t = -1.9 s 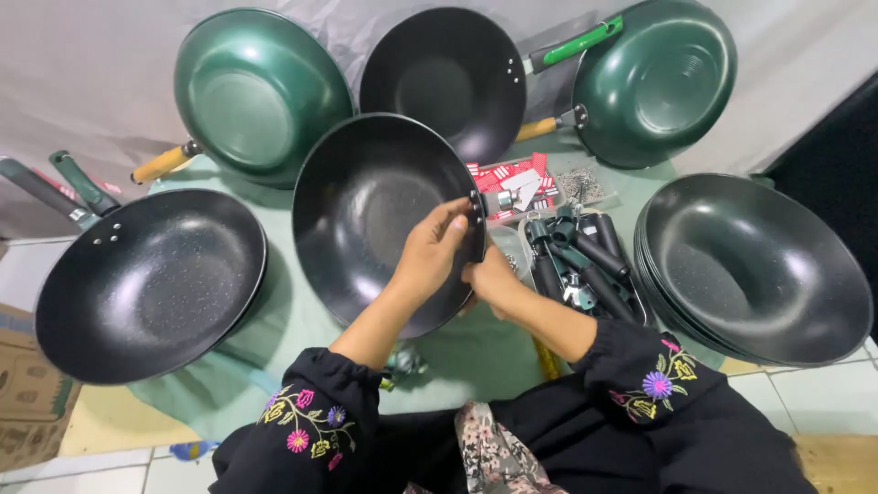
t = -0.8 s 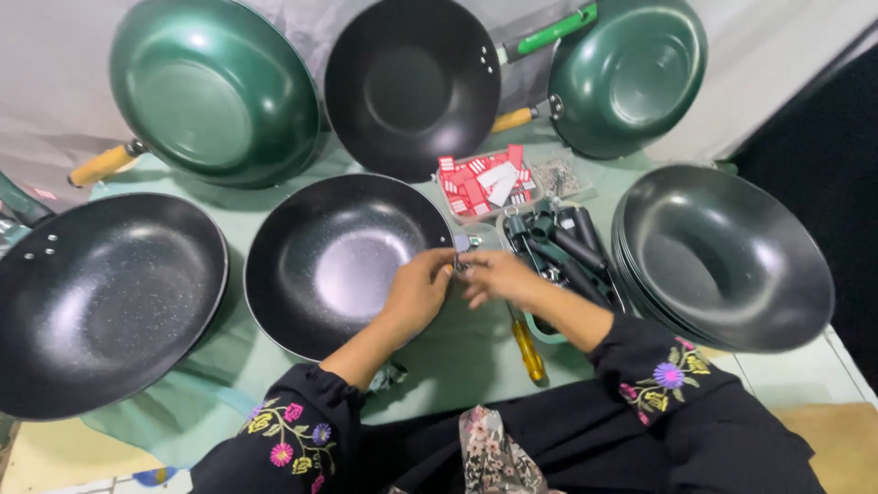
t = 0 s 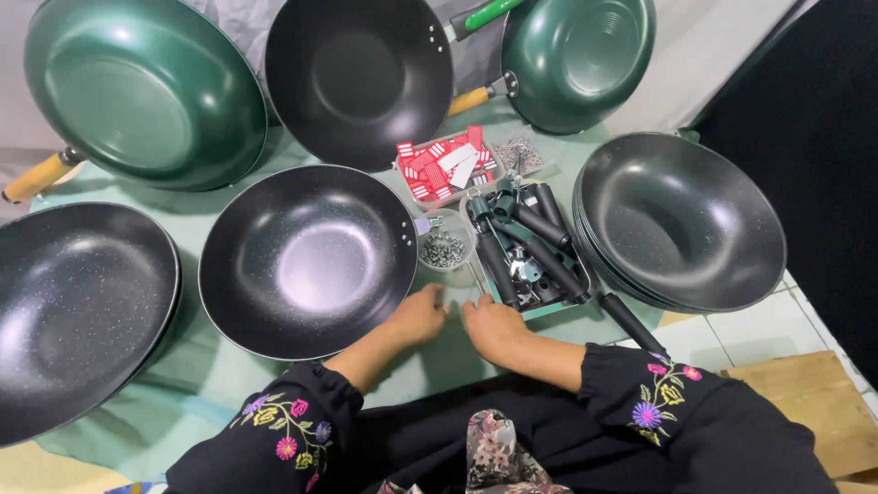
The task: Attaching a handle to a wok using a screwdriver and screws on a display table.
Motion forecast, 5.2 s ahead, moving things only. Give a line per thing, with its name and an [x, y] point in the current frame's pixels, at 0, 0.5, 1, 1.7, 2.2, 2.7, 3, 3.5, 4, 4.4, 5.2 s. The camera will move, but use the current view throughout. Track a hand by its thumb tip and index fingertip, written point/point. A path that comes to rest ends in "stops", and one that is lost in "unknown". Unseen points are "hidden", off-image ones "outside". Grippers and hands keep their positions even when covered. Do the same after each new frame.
yellow-handled screwdriver: [486, 295] [479, 348] [405, 314] [316, 240] [328, 252] [334, 244] stops
left hand: [446, 307]/[438, 289] [444, 306]/[440, 291] [438, 255]/[455, 266] [334, 246]/[328, 251] [349, 267]/[341, 258] [348, 262]/[342, 250] [346, 259]/[340, 249] [344, 262]/[339, 251] [339, 258]/[330, 245] stops
right hand: [479, 319]/[476, 315] [470, 335]/[467, 319] [430, 270]/[427, 256] [428, 199]/[424, 182] [407, 215]/[409, 210] [407, 213]/[407, 215] stops

